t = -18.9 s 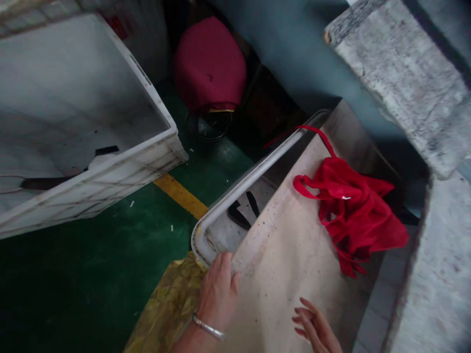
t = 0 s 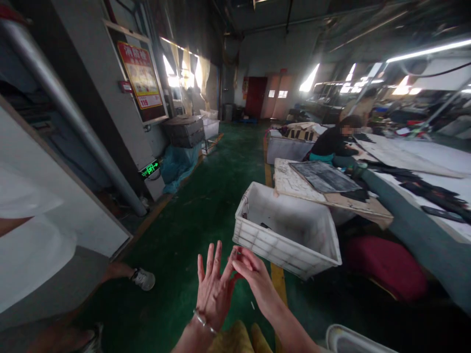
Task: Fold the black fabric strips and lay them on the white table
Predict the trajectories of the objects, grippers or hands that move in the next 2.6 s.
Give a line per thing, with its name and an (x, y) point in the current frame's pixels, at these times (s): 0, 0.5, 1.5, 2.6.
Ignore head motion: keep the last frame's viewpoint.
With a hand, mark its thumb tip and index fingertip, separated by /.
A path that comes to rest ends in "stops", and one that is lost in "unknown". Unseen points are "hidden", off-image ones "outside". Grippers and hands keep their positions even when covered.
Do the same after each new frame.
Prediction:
left hand: (226, 272)/(233, 251) (220, 276)/(222, 254) (220, 287)/(218, 263) (226, 285)/(225, 264)
right hand: (236, 261)/(234, 251) (220, 246)/(217, 262) (209, 263)/(204, 272) unknown

